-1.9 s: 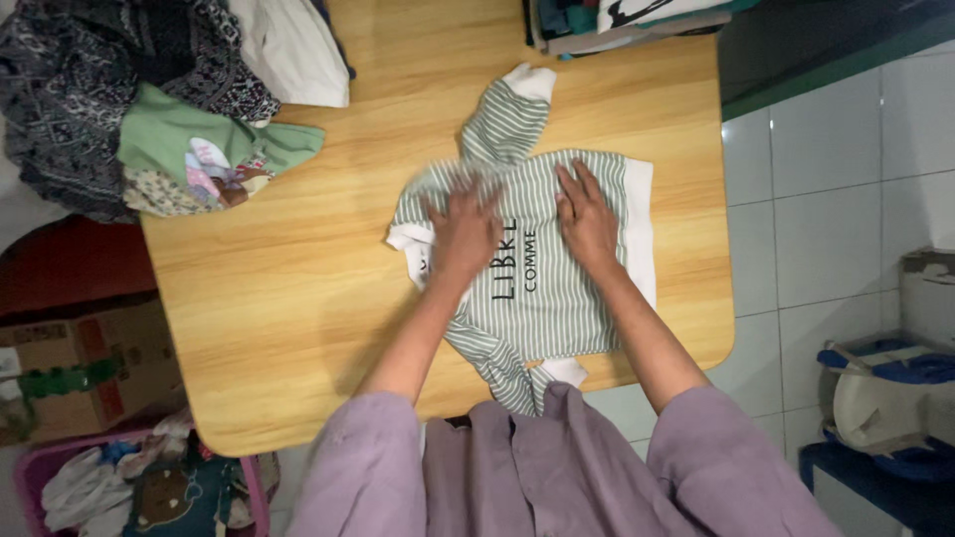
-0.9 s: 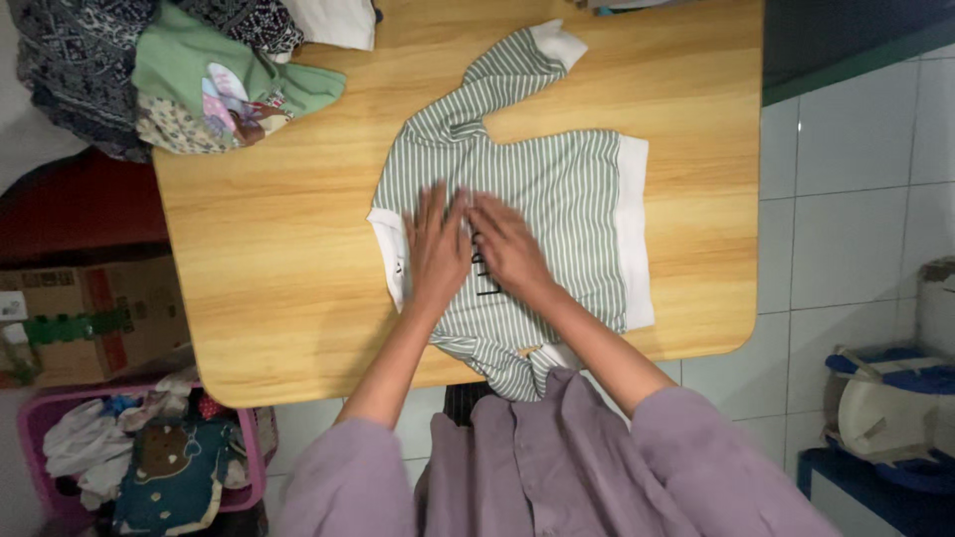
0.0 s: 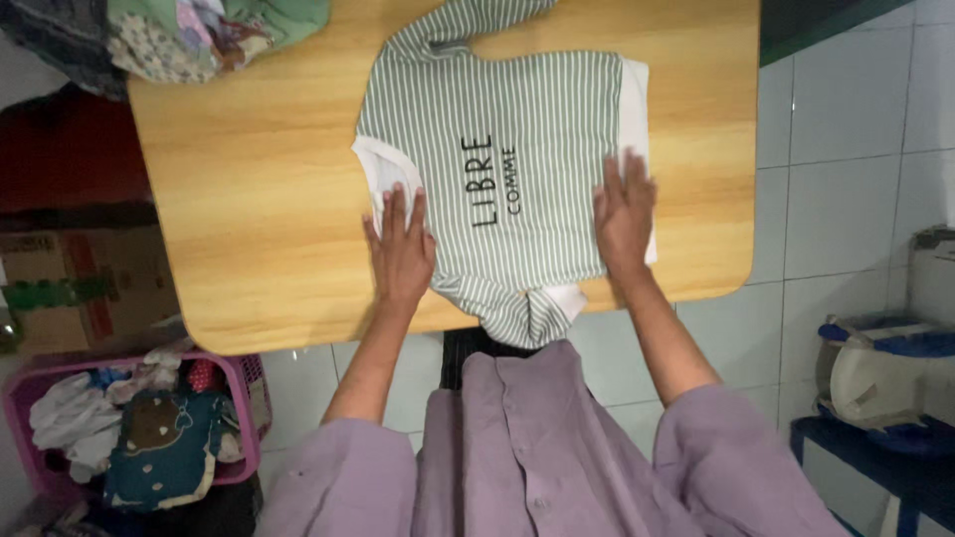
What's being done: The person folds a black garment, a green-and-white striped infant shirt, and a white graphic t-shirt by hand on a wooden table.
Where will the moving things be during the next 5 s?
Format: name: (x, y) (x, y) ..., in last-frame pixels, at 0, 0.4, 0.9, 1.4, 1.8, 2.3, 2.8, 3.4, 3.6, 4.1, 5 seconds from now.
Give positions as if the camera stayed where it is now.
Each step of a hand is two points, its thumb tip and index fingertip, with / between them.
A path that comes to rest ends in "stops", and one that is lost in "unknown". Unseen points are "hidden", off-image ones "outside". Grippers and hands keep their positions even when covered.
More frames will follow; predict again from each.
green-and-white striped infant shirt: (504, 172) (494, 174) (488, 167) (485, 237) (484, 165) (494, 159) (482, 135) (479, 135) (478, 147) (494, 159) (514, 174)
left hand: (428, 232)/(417, 189) (453, 277)/(444, 235) (419, 283)/(426, 261) (379, 260)/(390, 234) (351, 106)/(332, 77) (469, 323)/(487, 295) (386, 196)/(390, 187) (414, 223)/(408, 224) (401, 261)/(395, 236) (448, 249)/(446, 227) (453, 212)/(433, 176)
right hand: (594, 191)/(603, 159) (493, 252)/(490, 217) (619, 241)/(603, 215) (613, 209)/(611, 207) (644, 95)/(651, 69) (554, 141)/(557, 132) (555, 183)/(550, 137) (578, 215)/(579, 200) (594, 220)/(586, 202) (602, 218)/(592, 187) (591, 197)/(606, 164)

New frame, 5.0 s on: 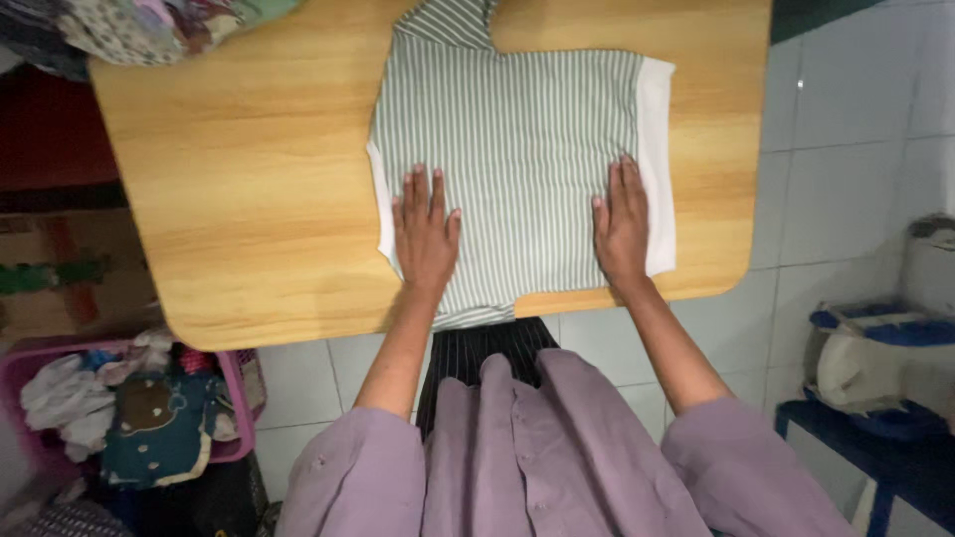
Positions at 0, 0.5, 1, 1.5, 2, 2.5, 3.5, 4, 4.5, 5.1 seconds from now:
green-and-white striped infant shirt: (519, 172) (524, 192) (517, 181) (507, 174) (501, 200) (506, 194) (507, 189) (506, 192) (504, 194) (501, 214)
left hand: (454, 209)/(434, 171) (455, 167)/(436, 125) (451, 235)/(435, 197) (410, 305)/(428, 289) (395, 277)/(403, 268) (396, 220)/(403, 203) (470, 200)/(485, 180) (432, 264)/(441, 250) (421, 167)/(380, 128) (396, 228)/(392, 211)
right hand: (599, 197)/(616, 163) (583, 140)/(590, 103) (571, 209)/(585, 173) (629, 277)/(622, 257) (636, 250)/(627, 235) (615, 206)/(614, 189) (582, 244)/(587, 204) (620, 205)/(621, 170) (595, 157)/(593, 115) (619, 220)/(610, 200)

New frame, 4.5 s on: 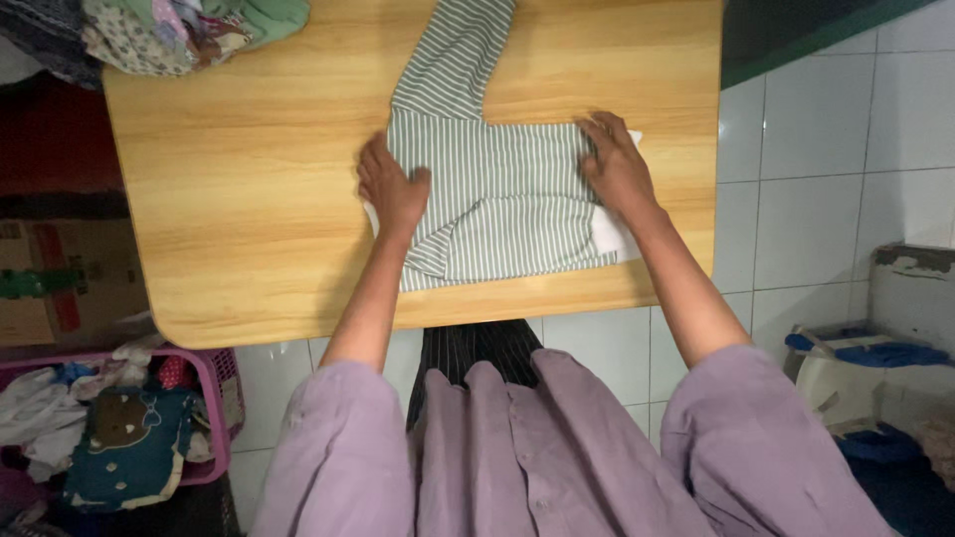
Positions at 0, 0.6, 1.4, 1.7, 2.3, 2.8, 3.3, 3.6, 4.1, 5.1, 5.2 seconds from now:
green-and-white striped infant shirt: (500, 198) (498, 218) (502, 210) (500, 216) (506, 209) (507, 209) (494, 215) (530, 231) (546, 220) (548, 205) (547, 207)
left hand: (420, 172)/(381, 135) (395, 230)/(391, 213) (466, 227)/(481, 193) (446, 233)/(461, 223) (418, 186)/(415, 187) (403, 194)/(402, 189) (364, 188)/(359, 177) (525, 188)/(523, 181) (527, 221)/(525, 180) (508, 188)/(499, 168) (502, 192)/(495, 177)
right hand: (586, 164)/(583, 124) (610, 223)/(601, 204) (588, 177)/(588, 154) (494, 203)/(495, 166) (598, 215)/(636, 184) (539, 210)/(569, 177) (424, 270)/(423, 262) (536, 293)/(531, 279) (548, 246)/(549, 218) (567, 272)/(562, 272) (559, 266)/(562, 263)

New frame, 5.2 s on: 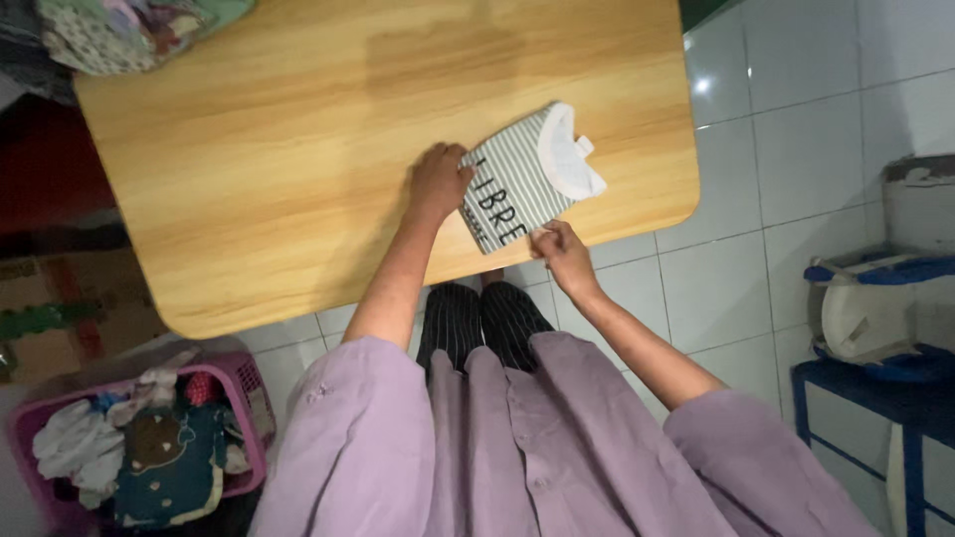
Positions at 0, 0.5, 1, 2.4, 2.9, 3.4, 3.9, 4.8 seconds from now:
green-and-white striped infant shirt: (524, 179) (496, 126) outside outside outside outside hidden hidden
white Mickey Mouse t-shirt with striped sleeves: hidden hidden outside outside outside (471, 95) (469, 135) (466, 45)
left hand: (473, 169)/(463, 155) (464, 187)/(425, 129) (421, 22)/outside outside outside (394, 87)/(397, 93) (380, 148)/(375, 144) outside
right hand: (540, 233)/(544, 230) (514, 161)/(539, 129) outside outside outside (545, 79)/(520, 61) (556, 121)/(544, 106) outside

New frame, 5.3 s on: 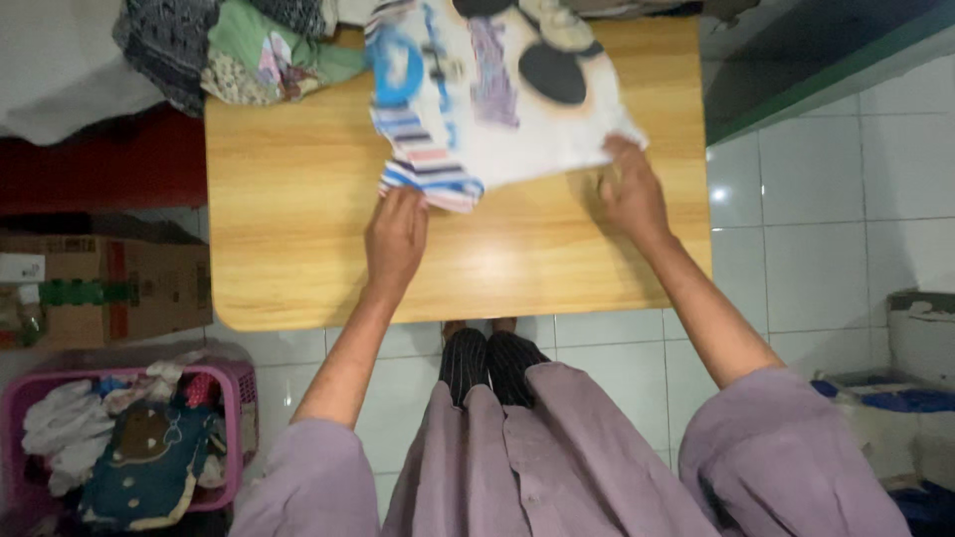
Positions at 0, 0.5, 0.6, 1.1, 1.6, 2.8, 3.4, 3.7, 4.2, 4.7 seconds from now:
white Mickey Mouse t-shirt with striped sleeves: (500, 92) (501, 148) (505, 147) (515, 185) (521, 188) (527, 185) (530, 185) (527, 185) (516, 183) (513, 174)
left hand: (423, 203)/(421, 193) (420, 249)/(421, 239) (421, 250)/(422, 241) (447, 303)/(449, 295) (480, 256)/(477, 227) (466, 168)/(451, 135) (471, 167)/(458, 132) (468, 168)/(454, 133) (466, 254)/(462, 218) (437, 283)/(442, 259)
right hand: (610, 178)/(608, 144) (596, 235)/(587, 208) (595, 240)/(584, 222) (621, 264)/(612, 256) (573, 235)/(566, 214) (558, 163)/(562, 135) (514, 154)/(512, 118) (609, 136)/(623, 109) (600, 232)/(610, 205) (619, 247)/(610, 232)

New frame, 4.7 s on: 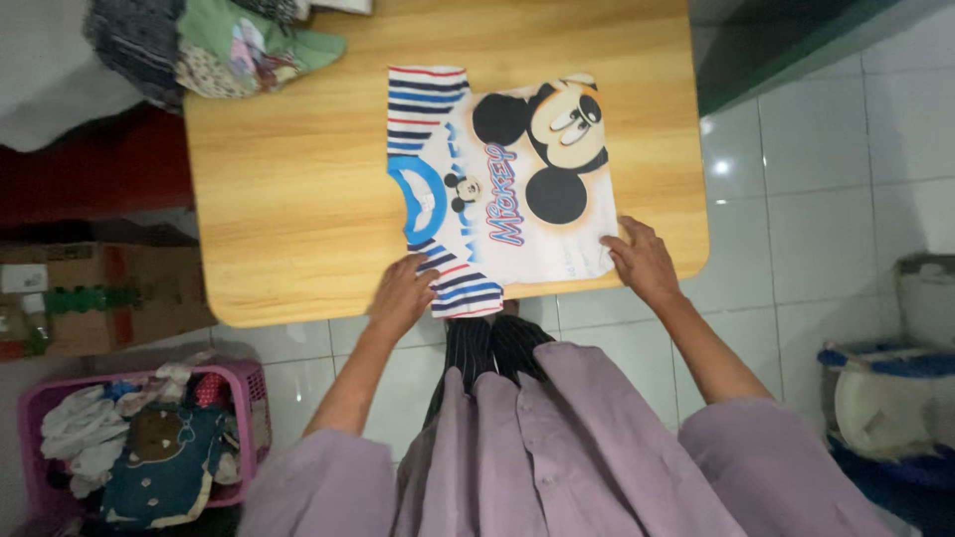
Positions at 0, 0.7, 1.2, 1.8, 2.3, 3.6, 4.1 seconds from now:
white Mickey Mouse t-shirt with striped sleeves: (504, 186) (527, 184) (511, 187) (512, 180) (512, 171) (509, 180) (507, 179)
left hand: (431, 299)/(436, 274) (374, 89)/(374, 82) (464, 156)/(452, 119) (467, 134)/(443, 99) (464, 197)/(448, 165) (481, 296)/(466, 250) (440, 308)/(441, 296)
right hand: (614, 256)/(604, 241) (675, 59)/(670, 68) (572, 134)/(577, 106) (556, 115)/(570, 81) (499, 188)/(496, 164) (606, 232)/(619, 207) (609, 264)/(606, 256)

